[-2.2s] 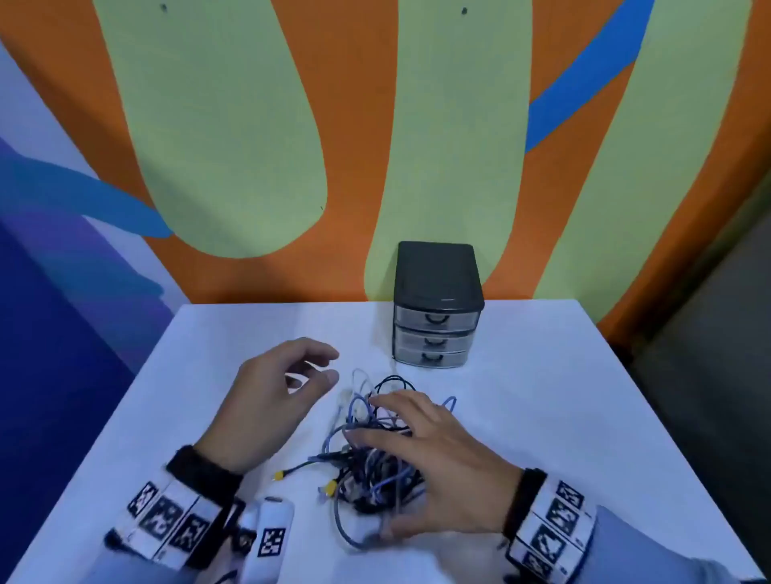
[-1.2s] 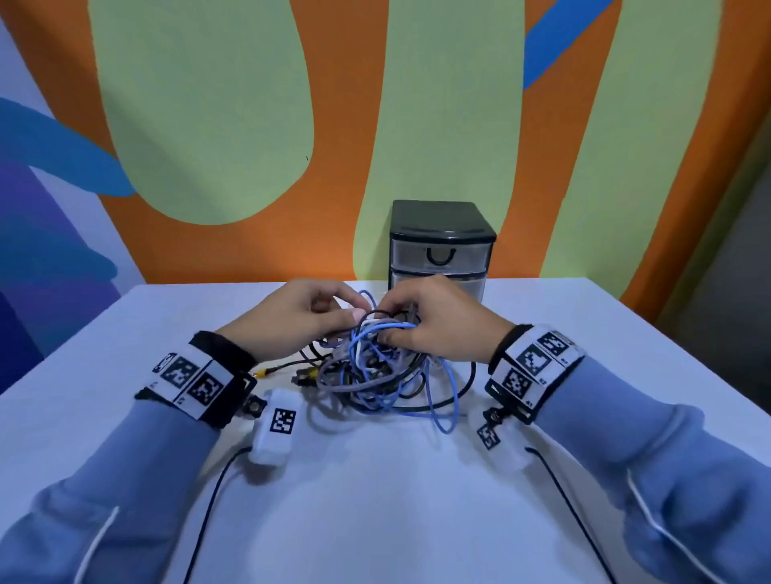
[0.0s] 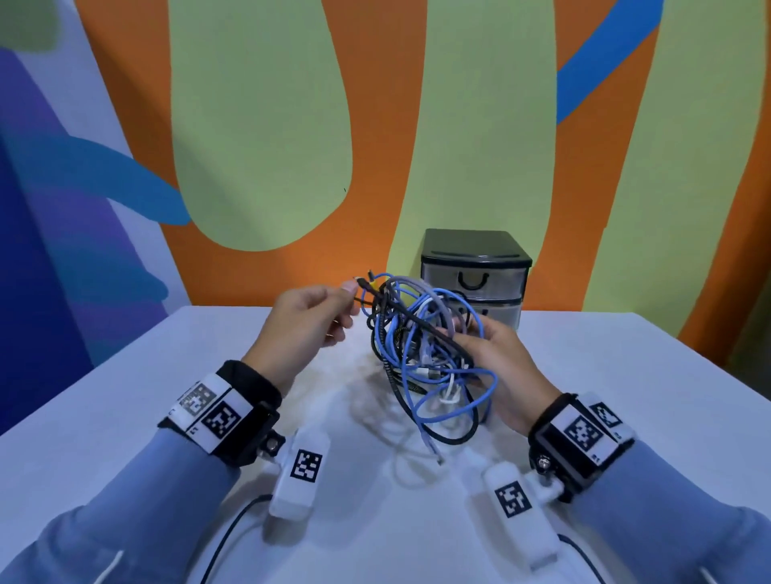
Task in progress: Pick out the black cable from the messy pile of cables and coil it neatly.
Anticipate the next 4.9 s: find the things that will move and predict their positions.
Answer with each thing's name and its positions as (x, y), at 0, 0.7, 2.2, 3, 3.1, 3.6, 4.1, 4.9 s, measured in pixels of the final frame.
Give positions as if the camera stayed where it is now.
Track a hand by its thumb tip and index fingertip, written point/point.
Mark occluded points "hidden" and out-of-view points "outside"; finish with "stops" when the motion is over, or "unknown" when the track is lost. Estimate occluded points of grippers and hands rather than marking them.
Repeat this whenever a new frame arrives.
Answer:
tangled bundle of cables: (422, 349) (436, 372) (421, 370) (419, 383) (418, 388) (415, 388) (399, 386) (400, 403)
thick black cable: (404, 379) (417, 393) (463, 328) (467, 364) (465, 371) (461, 335) (441, 343) (420, 353)
left hand: (355, 284)/(354, 310) (398, 320)/(388, 320) (379, 302)/(367, 260) (401, 330)/(372, 326) (403, 332)/(378, 333) (399, 306)/(382, 270) (383, 305)/(363, 284) (427, 358)/(417, 364)
right hand: (440, 334)/(440, 334) (443, 295)/(435, 310) (448, 310)/(435, 309) (465, 305)/(421, 310) (453, 312)/(419, 312) (463, 318)/(436, 283) (433, 365)/(426, 286) (419, 335)/(426, 302)

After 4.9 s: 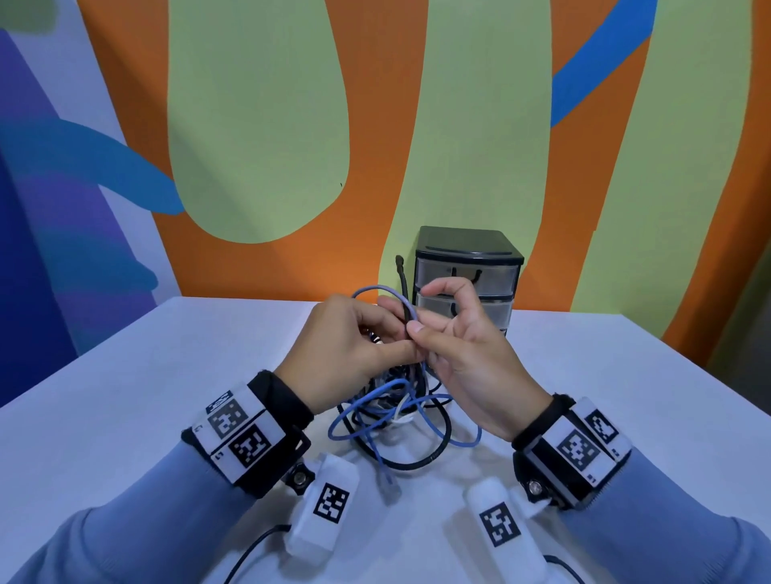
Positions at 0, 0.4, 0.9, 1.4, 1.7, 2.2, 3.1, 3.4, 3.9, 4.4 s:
tangled bundle of cables: (393, 391) (397, 354) (372, 325) (378, 345) (376, 367) (369, 361) (374, 365) (371, 363) (381, 361) (381, 366)
thick black cable: (413, 343) (391, 299) (360, 280) (373, 282) (362, 307) (357, 308) (414, 303) (416, 300) (427, 297) (413, 303)
left hand: (420, 347)/(410, 354) (397, 311)/(389, 321) (344, 255)/(338, 248) (356, 268)/(346, 262) (390, 323)/(382, 318) (339, 236)/(297, 217) (390, 320)/(403, 309) (374, 293)/(384, 310) (369, 287)/(392, 306) (386, 317)/(392, 319)
right hand: (413, 325)/(421, 293) (446, 309)/(423, 312) (400, 365)/(400, 319) (414, 319)/(452, 331) (410, 329)/(398, 321) (408, 349)/(397, 320) (443, 302)/(446, 319) (448, 296)/(455, 315) (463, 298)/(476, 319) (447, 304)/(430, 321)

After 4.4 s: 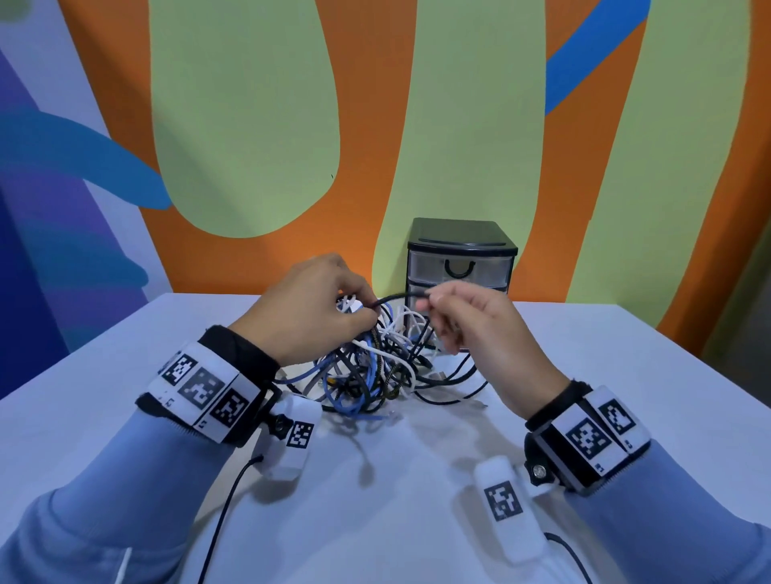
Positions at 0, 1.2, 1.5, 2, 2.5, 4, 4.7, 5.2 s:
tangled bundle of cables: (371, 361) (347, 353) (349, 359) (345, 344) (366, 351) (386, 323) (343, 314) (323, 307)
thick black cable: (404, 296) (428, 322) (412, 334) (454, 314) (486, 286) (417, 319) (478, 283) (494, 283)
left hand: (376, 311)/(382, 313) (374, 344)/(367, 295) (364, 326)/(366, 320) (360, 296)/(357, 291) (377, 302)/(380, 295) (360, 316)/(368, 289) (320, 287)/(321, 271) (288, 274)/(288, 256)
right hand: (438, 297)/(420, 314) (440, 281)/(447, 281) (405, 331)/(417, 321) (400, 340)/(412, 327) (391, 341)/(404, 320) (433, 293)/(431, 296) (493, 320)/(476, 305) (499, 270)/(492, 280)

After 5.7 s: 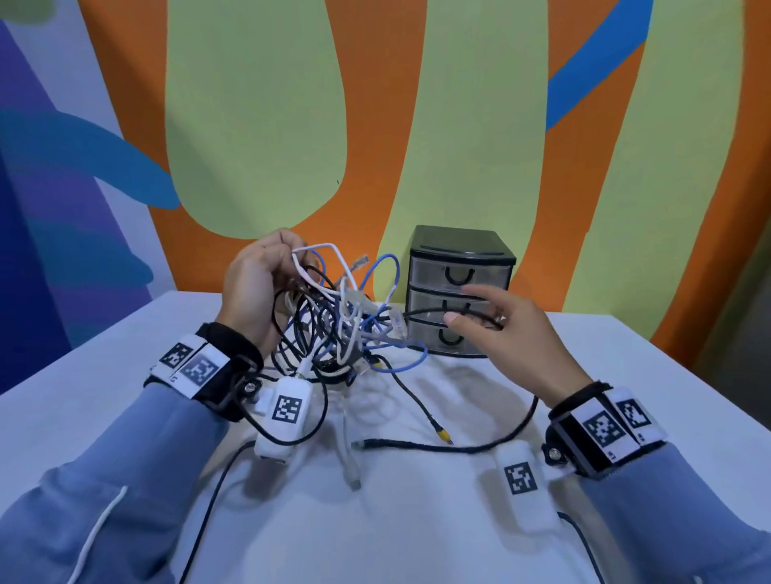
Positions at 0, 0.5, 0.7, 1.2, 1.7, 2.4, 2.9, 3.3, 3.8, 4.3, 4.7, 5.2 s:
tangled bundle of cables: (335, 319) (364, 338) (377, 334) (387, 354) (390, 361) (388, 362) (382, 346) (389, 359) (392, 358) (396, 365) (394, 377) (403, 390)
thick black cable: (500, 328) (444, 483) (444, 483) (444, 483) (444, 483) (444, 483) (354, 257) (356, 282) (363, 261) (314, 241) (285, 286) (331, 378)
left hand: (296, 277)/(299, 262) (327, 288)/(329, 272) (349, 272)/(342, 267) (359, 311)/(370, 310) (377, 350)/(376, 345) (366, 330)/(374, 334) (330, 258)/(333, 250) (393, 279)/(382, 305) (355, 251)/(357, 266) (293, 226)/(298, 242) (262, 180)/(276, 233) (405, 337)/(384, 336)
right hand: (448, 312)/(454, 298) (423, 338)/(422, 339) (432, 329)/(428, 332) (432, 328)/(429, 331) (421, 340)/(424, 341) (422, 353)/(401, 316) (444, 351)/(422, 336) (436, 343)/(424, 338) (448, 339)/(430, 338) (419, 332)/(453, 356) (412, 368)/(456, 378) (414, 346)/(415, 333)

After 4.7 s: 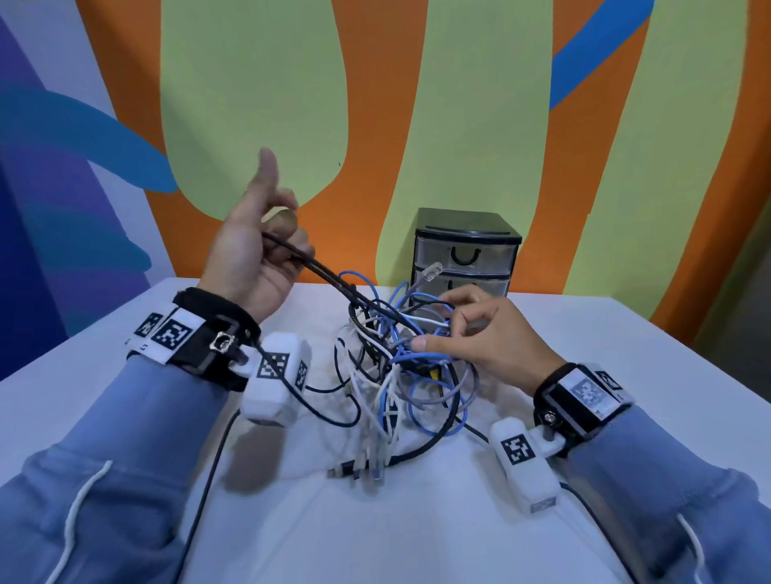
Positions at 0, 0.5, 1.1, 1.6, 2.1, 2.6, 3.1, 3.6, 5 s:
tangled bundle of cables: (404, 355) (414, 366) (412, 354) (410, 359) (411, 352) (434, 356) (438, 355) (466, 340) (450, 355)
thick black cable: (301, 256) (343, 354) (299, 222) (313, 231) (293, 291) (333, 314) (356, 341) (339, 247) (302, 220)
left hand: (271, 153)/(286, 208) (416, 313)/(395, 313) (272, 200)/(275, 221) (288, 218)/(280, 240) (328, 154)/(309, 163) (379, 304)/(373, 309) (381, 294)/(386, 298) (323, 253)/(330, 266) (263, 213)/(263, 224)
right hand: (422, 345)/(465, 355) (424, 323)/(424, 311) (433, 329)/(428, 313) (421, 327)/(413, 307) (423, 327)/(417, 307) (429, 317)/(411, 311) (452, 340)/(440, 331) (477, 313)/(477, 306) (468, 317)/(453, 316)

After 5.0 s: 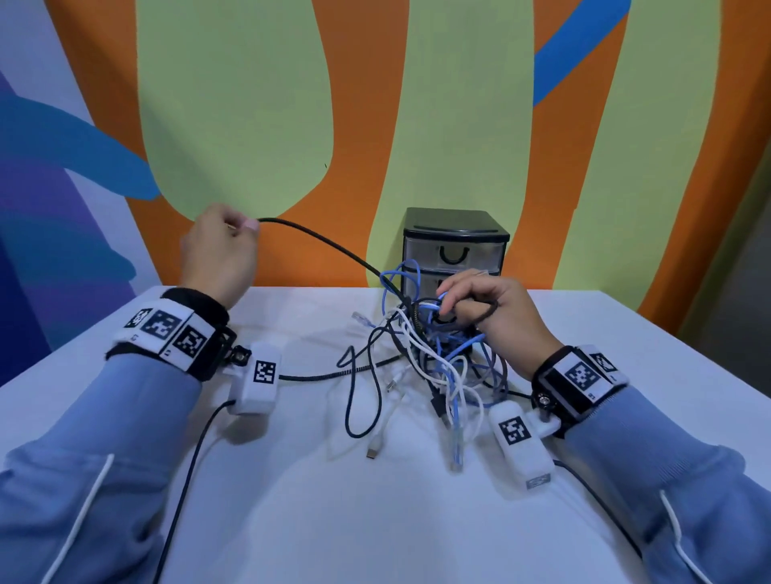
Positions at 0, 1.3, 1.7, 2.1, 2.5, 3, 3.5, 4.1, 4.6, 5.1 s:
tangled bundle of cables: (443, 355) (449, 374) (471, 359) (480, 353) (526, 362) stops
thick black cable: (289, 224) (363, 289) (318, 225) (264, 150) (329, 182) (360, 244) (457, 375) (416, 342) (527, 364) (514, 281)
left hand: (249, 218)/(250, 229) (369, 302)/(369, 297) (309, 236)/(299, 238) (242, 169)/(242, 173) (319, 185)/(317, 177) (337, 238)/(342, 229) (408, 411)/(380, 437) (403, 296)/(360, 312) (409, 397)/(433, 386) (399, 338)/(407, 340)
right hand: (460, 316)/(445, 316) (414, 343)/(388, 297) (439, 303)/(455, 315) (454, 314)/(456, 314) (468, 302)/(465, 281) (405, 288)/(403, 332) (479, 284)/(432, 267) (436, 330)/(376, 347) (543, 266)/(475, 236) (457, 281)/(448, 293)

